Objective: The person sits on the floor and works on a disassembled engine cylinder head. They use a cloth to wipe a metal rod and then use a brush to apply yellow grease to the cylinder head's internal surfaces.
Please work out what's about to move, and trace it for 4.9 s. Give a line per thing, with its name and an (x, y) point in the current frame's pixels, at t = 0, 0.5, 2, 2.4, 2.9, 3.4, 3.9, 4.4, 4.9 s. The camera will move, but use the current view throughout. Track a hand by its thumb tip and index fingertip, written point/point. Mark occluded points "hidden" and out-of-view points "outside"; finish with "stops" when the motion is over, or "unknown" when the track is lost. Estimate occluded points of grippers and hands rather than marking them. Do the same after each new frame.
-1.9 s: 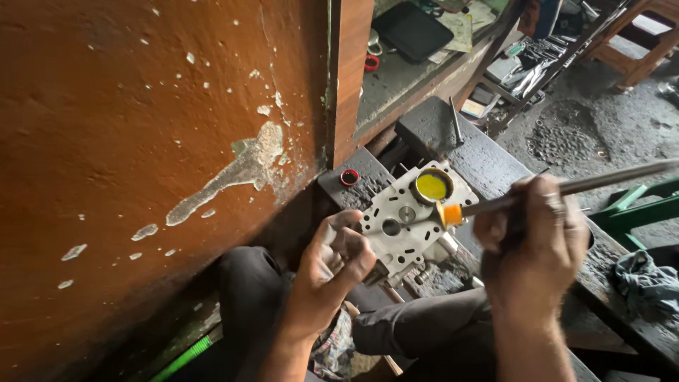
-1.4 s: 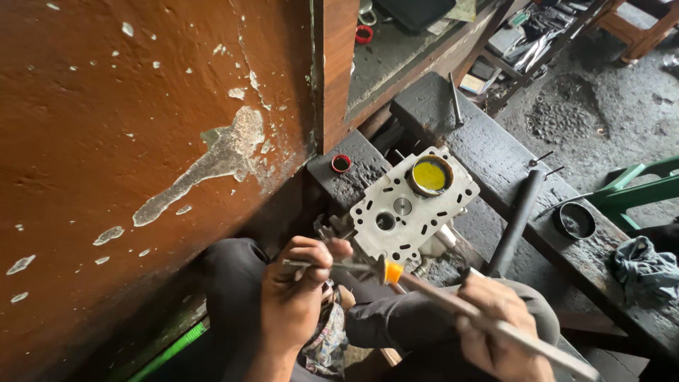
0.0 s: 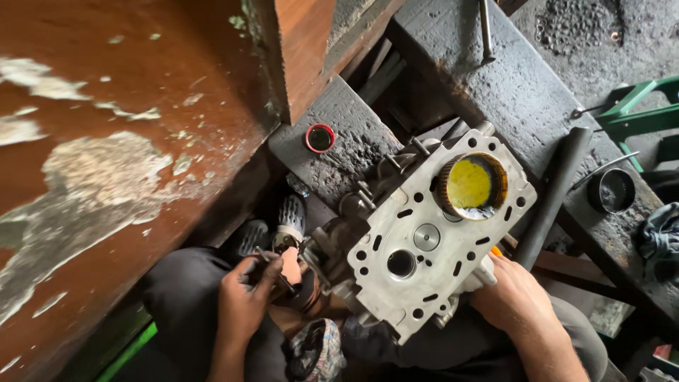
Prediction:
lapping stick with orange suction cup: (495, 253) hidden (440, 287) stops
metal engine valve: (276, 268) (259, 279) (242, 272) (234, 281) (235, 279) (234, 275) stops
left hand: (280, 260)/(279, 261) (261, 269)/(262, 267) (236, 266)/(239, 263) (231, 275)/(234, 272) (224, 267)/(233, 264) stops
right hand: (477, 287)/(467, 268) (476, 302)/(476, 271) (492, 275)/(506, 266) (485, 276)/(510, 250) (453, 259)/(468, 235) (458, 248)/(468, 237) (458, 245)/(474, 227) (454, 247)/(466, 232) (458, 247)/(473, 233)

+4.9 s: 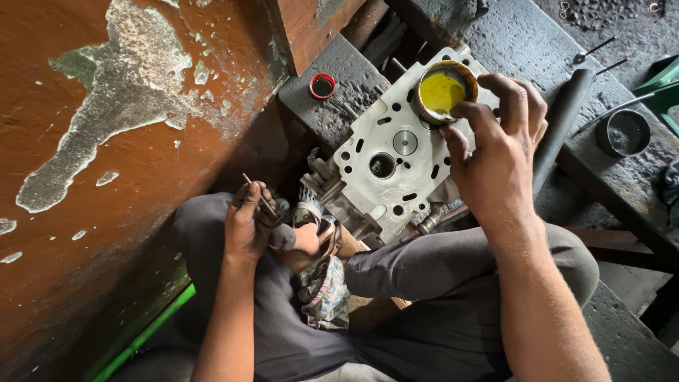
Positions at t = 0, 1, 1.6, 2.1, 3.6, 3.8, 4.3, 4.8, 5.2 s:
metal engine valve: (261, 196) (318, 218) (362, 305) (371, 330) (380, 311) (376, 317) (380, 306) stops
left hand: (252, 187)/(261, 187) (331, 229)/(324, 197) (376, 309)/(370, 305) (386, 321)/(385, 324) (393, 314)/(392, 313) (396, 320)/(391, 326) (400, 315)/(392, 313) (401, 322)/(388, 310) (405, 317)/(385, 299)
right hand: (449, 136)/(459, 115) (418, 342)/(423, 224) (374, 327)/(385, 283) (392, 328)/(398, 303) (395, 317)/(406, 295) (395, 317)/(408, 311) (397, 324)/(440, 309) (404, 314)/(410, 312) (392, 316)/(449, 288)

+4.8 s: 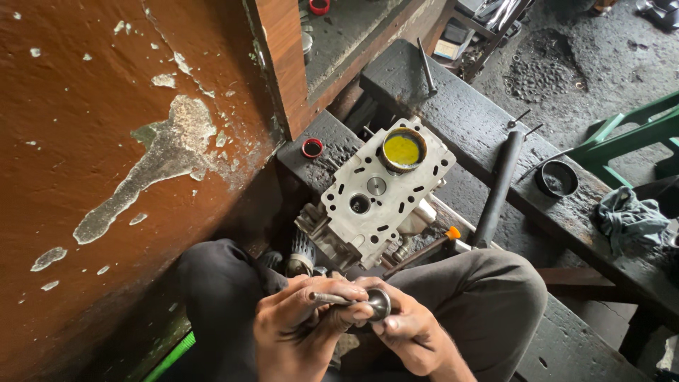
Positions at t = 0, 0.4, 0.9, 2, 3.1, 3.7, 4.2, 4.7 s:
metal engine valve: (349, 301) (349, 305) (349, 302) (348, 296) (350, 292) (336, 284) (296, 263) (292, 263)
left hand: (366, 310)/(355, 299) (371, 311)/(355, 296) (370, 308)/(349, 300) (370, 304)/(352, 293) (372, 294)/(346, 291) (357, 285)/(337, 283) (314, 259)/(300, 260) (311, 261)/(297, 264)
right hand: (379, 326)/(378, 313) (370, 329)/(407, 290) (357, 333)/(392, 282) (373, 320)/(384, 274) (364, 316)/(398, 286) (379, 316)/(366, 306) (381, 302)/(392, 257) (377, 288)/(393, 241)

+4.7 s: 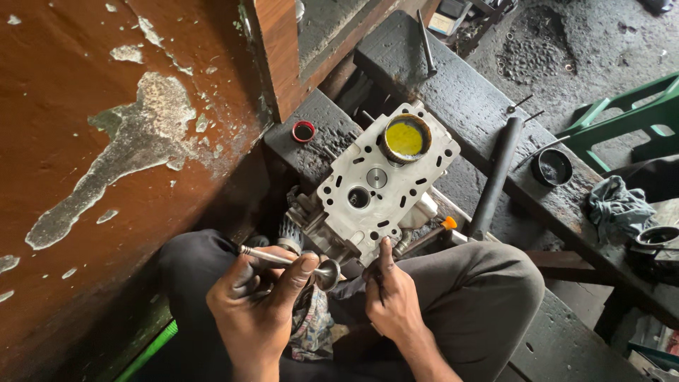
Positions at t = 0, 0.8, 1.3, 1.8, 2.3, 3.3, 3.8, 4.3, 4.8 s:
metal engine valve: (289, 262) (287, 261) (275, 275) (279, 279) (275, 280) (245, 291) (223, 288) stops
left hand: (309, 259)/(293, 262) (309, 260)/(292, 259) (295, 270)/(281, 271) (300, 276)/(283, 275) (297, 276)/(281, 277) (268, 285)/(248, 284) (251, 278)/(231, 285) stops
right hand: (373, 280)/(391, 233) (381, 283)/(386, 234) (386, 286)/(389, 241) (381, 295)/(388, 242) (373, 299)/(383, 238) (310, 103)/(315, 103) (303, 128)/(314, 124) (304, 127)/(322, 119) (303, 131)/(324, 123)

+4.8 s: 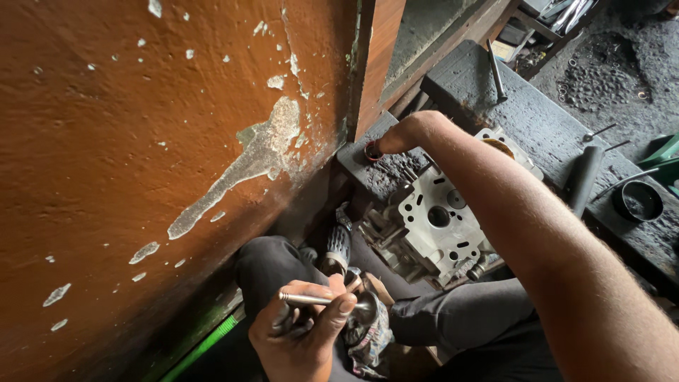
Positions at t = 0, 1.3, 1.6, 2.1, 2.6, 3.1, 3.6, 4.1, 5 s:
metal engine valve: (326, 302) (471, 328) (467, 325) (462, 316) (452, 315) (489, 357) (531, 298) (489, 225) (467, 219)
left hand: (350, 298)/(331, 302) (468, 327)/(468, 317) (455, 321)/(465, 310) (459, 319)/(454, 307) (437, 312)/(444, 304) (481, 349)/(493, 354) (450, 326)/(440, 313) (369, 371)/(366, 320) (369, 334)/(360, 316)
right hand: (371, 154)/(386, 147) (532, 329)/(497, 318) (534, 330)/(509, 327) (540, 331)/(513, 330) (535, 320)/(468, 298) (511, 341)/(508, 274) (546, 284)/(637, 251) (477, 234)/(512, 213) (465, 244)/(484, 215)

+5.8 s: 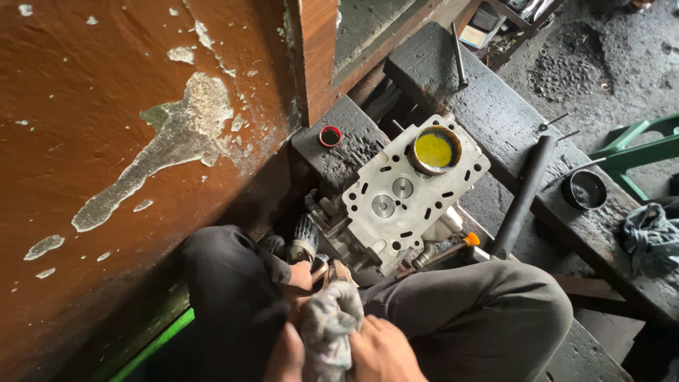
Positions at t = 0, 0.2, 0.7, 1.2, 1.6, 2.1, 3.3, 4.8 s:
lapping stick with orange suction cup: (443, 255) (443, 255) (443, 255) (443, 255) (443, 255) (443, 255) (443, 255) (581, 264)
dirty patterned rag: (330, 327) (338, 343) (318, 315) (330, 333) (342, 316) (356, 333) (311, 218) (311, 220)
left hand: (295, 317)/(314, 304) (292, 328)/(309, 312) (300, 287)/(300, 278) (311, 282)/(327, 285) (308, 295)/(316, 296) (361, 345)/(368, 323) (392, 242)/(362, 226) (384, 239)/(354, 215)
right hand: (347, 350)/(336, 314) (326, 348)/(317, 322) (315, 359)/(306, 336) (366, 358)/(353, 300) (391, 327)/(385, 331) (375, 340)/(373, 306) (348, 337)/(351, 325) (464, 270)/(466, 252)

